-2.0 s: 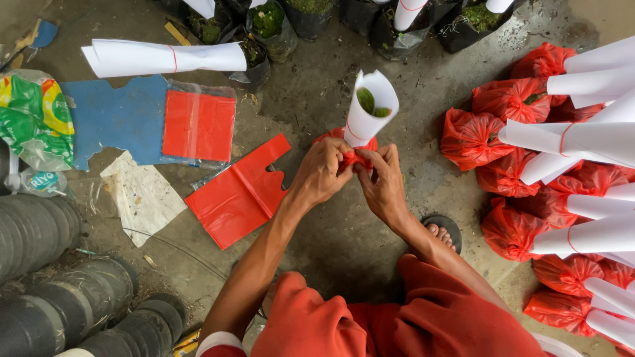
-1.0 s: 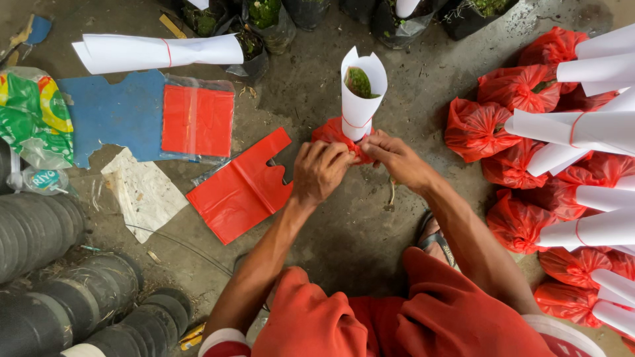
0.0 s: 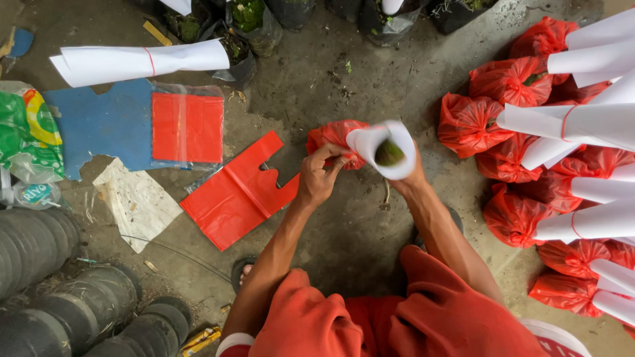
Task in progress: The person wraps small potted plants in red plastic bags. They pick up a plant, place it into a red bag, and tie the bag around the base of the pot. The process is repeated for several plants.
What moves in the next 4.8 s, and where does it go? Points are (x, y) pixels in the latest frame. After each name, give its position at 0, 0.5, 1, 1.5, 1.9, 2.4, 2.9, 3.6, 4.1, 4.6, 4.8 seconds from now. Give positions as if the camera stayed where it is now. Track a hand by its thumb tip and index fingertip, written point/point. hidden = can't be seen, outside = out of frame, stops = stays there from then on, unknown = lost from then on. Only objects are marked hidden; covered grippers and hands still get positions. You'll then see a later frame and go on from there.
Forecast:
paper-wrapped plant with green leaves: (375, 147) (354, 105) (360, 112) (346, 124) (344, 131) (342, 142) (345, 139) (360, 129) (360, 123) (302, 115) (344, 125)
red plastic bag: (332, 139) (334, 135) (331, 134) (322, 143) (315, 144) (313, 141) (314, 142) (323, 139) (325, 139) (336, 147) (356, 153)
left hand: (348, 154)/(348, 151) (353, 146)/(344, 142) (352, 153)/(342, 150) (356, 159)/(348, 147) (352, 162)/(347, 151) (347, 161)/(329, 171) (337, 160)/(330, 171) (340, 158)/(325, 165) (345, 159)/(330, 159) (312, 157)/(295, 147) (329, 157)/(313, 135)
right hand: (378, 134)/(375, 128) (373, 141)/(376, 136) (374, 164)/(363, 160) (356, 154)/(360, 151) (355, 151)/(362, 154) (352, 159)/(357, 150) (355, 164)/(347, 156) (355, 164)/(347, 153) (361, 148)/(369, 144) (352, 169)/(374, 119) (342, 171)/(382, 120)

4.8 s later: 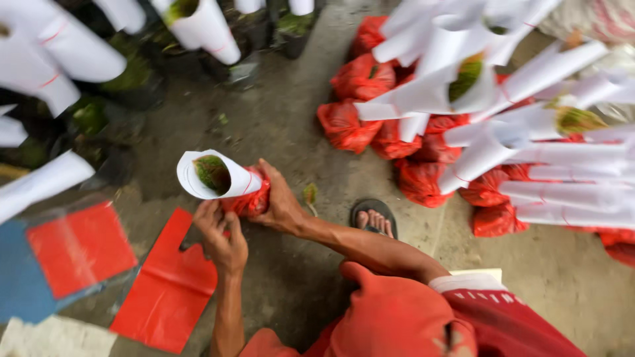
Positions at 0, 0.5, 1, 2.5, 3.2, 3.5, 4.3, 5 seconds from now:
paper-wrapped plant with green leaves: (223, 178) (556, 244) (530, 219) hidden hidden hidden hidden hidden
red plastic bag: (248, 196) (463, 220) (477, 214) hidden hidden hidden hidden hidden
red plastic bag: hidden hidden hidden (122, 274) (229, 241) (255, 221) (200, 188) (199, 218)
stack of flat red plastic bags: (167, 288) (202, 253) (206, 250) (169, 273) (136, 314) (148, 301) stops
left hand: (232, 210)/(209, 197) (209, 263)/(221, 247) (199, 238)/(192, 231) (140, 298)/(116, 282) (175, 283)/(127, 276) (221, 237)/(196, 210) (186, 210)/(197, 207) (192, 206)/(193, 210)
right hand: (243, 219)/(257, 157) (449, 236)/(497, 230) (443, 203)/(459, 198) (135, 263)/(131, 266) (212, 202)/(200, 205) (223, 206)/(226, 202) (223, 159)/(220, 161) (202, 215)/(201, 212)

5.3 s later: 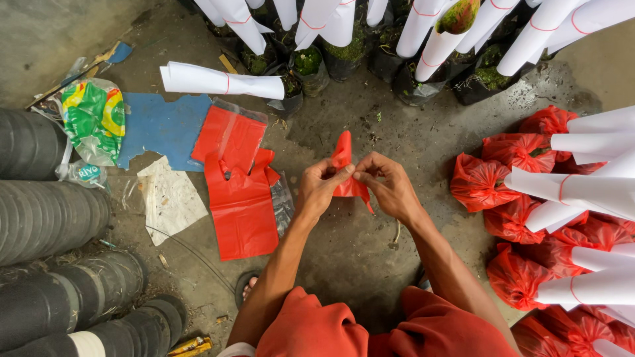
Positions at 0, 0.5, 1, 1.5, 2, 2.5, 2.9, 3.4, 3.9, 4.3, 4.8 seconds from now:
paper-wrapped plant with red-tipped leaves: (440, 46) (440, 46) (440, 46) (440, 46) (440, 46) (438, 53) (506, 99) (399, 105) (332, 161) (330, 133) (357, 133)
red plastic bag: (347, 174) (338, 155) (341, 174) (353, 179) (363, 180) (373, 164) (366, 161) (344, 171) (365, 155) (366, 145) (367, 160)
left hand: (350, 169)/(347, 166) (314, 150)/(307, 154) (305, 178)/(293, 163) (334, 173)/(323, 153) (345, 176)/(336, 162) (353, 179)/(346, 151) (343, 175)/(344, 147) (353, 188)/(335, 139) (345, 167)/(321, 144) (325, 161)/(316, 161) (342, 171)/(338, 169)
right hand: (356, 173)/(358, 175) (380, 164)/(396, 132) (388, 168)/(386, 163) (370, 165)/(363, 172) (393, 176)/(397, 162) (441, 84)/(441, 96) (442, 125)/(430, 122) (382, 156)/(372, 157) (371, 170)/(370, 174) (401, 140)/(403, 143) (389, 171)/(389, 166)

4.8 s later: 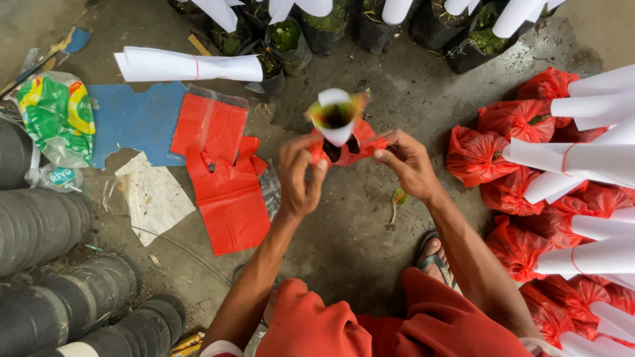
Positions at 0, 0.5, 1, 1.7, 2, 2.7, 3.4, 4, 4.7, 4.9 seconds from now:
paper-wrapped plant with red-tipped leaves: (336, 119) (338, 114) (354, 142) (341, 104) (338, 101) (339, 91) (344, 117) (328, 118) (362, 143) (333, 113)
red plastic bag: (352, 144) (343, 147) (325, 144) (336, 144) (334, 142) (340, 138) (338, 146) (331, 146) (332, 135) (344, 144)
left hand: (326, 160)/(322, 158) (333, 148)/(323, 140) (349, 174)/(349, 171) (354, 166)/(344, 137) (353, 172)/(344, 128) (347, 158)/(344, 143) (339, 163)/(336, 156) (352, 165)/(341, 158) (329, 159)/(321, 159) (338, 156)/(337, 158)
right hand: (377, 153)/(377, 148) (359, 155)/(357, 141) (360, 155)/(352, 149) (365, 168)/(356, 163) (356, 171)/(354, 168) (353, 152)/(351, 152) (346, 171)/(346, 167) (352, 157)/(348, 167) (366, 149)/(368, 129) (371, 129)/(380, 142)

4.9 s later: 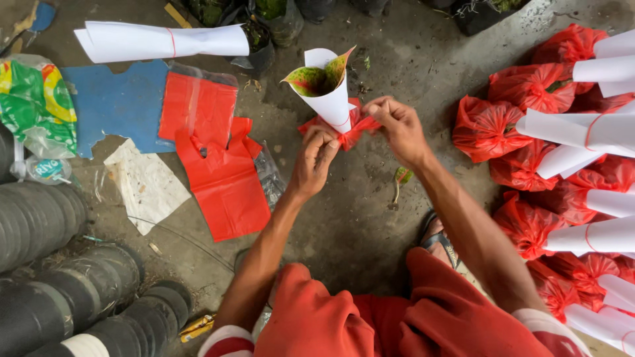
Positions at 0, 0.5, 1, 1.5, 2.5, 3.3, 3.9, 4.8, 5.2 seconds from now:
paper-wrapped plant with red-tipped leaves: (327, 94) (345, 100) (324, 114) (354, 146) (336, 114) (581, 218) (562, 239) stops
red plastic bag: (342, 127) (334, 128) (334, 130) (329, 120) (345, 135) (497, 197) (483, 204) stops
stack of flat red plastic bags: (223, 181) (223, 181) (223, 181) (223, 181) (223, 181) (231, 177) (244, 181) (231, 194) (243, 187)
red plastic bag: hidden hidden hidden hidden hidden hidden hidden (282, 182) (329, 137)
left hand: (336, 140)/(335, 142) (346, 145)/(343, 139) (346, 145)/(335, 140) (330, 147)/(324, 152) (347, 153)/(337, 154) (265, 199)/(234, 178) (230, 178)/(230, 176) (244, 181)/(252, 191) (186, 204)/(169, 196)
right hand: (372, 107)/(383, 122) (363, 150)/(358, 144) (353, 138)/(357, 137) (361, 155)/(348, 143) (364, 125)/(372, 124) (472, 210)/(529, 210) (367, 200)/(370, 188) (304, 179)/(320, 192) (375, 106)/(367, 122)

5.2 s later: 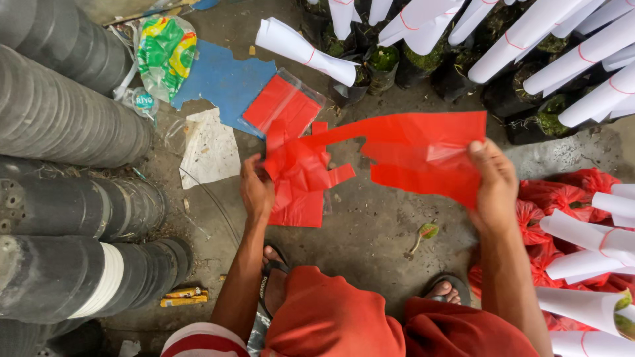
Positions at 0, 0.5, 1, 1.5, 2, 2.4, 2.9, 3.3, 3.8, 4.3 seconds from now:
stack of flat red plastic bags: (296, 183) (282, 181) (260, 173) stops
red plastic bag: (427, 154) (509, 156) (437, 176) (434, 171) (391, 193) (415, 190) (408, 171) (419, 186) (414, 184) (417, 195)
left hand: (263, 167)/(255, 154) (329, 177)/(318, 149) (378, 177)/(396, 176) (407, 174)/(384, 179) (397, 185)/(387, 191) (375, 188)/(351, 183) (360, 163)/(353, 148) (392, 174)/(386, 159) (380, 172)/(387, 157) (395, 178)/(403, 178)
right hand: (476, 143)/(463, 153) (599, 147)/(586, 137) (476, 154)/(456, 151) (489, 166)/(504, 164) (399, 198)/(405, 202) (460, 186)/(466, 190) (444, 198)/(448, 201) (463, 204)/(452, 197) (441, 198)/(449, 206) (440, 186)/(450, 196)

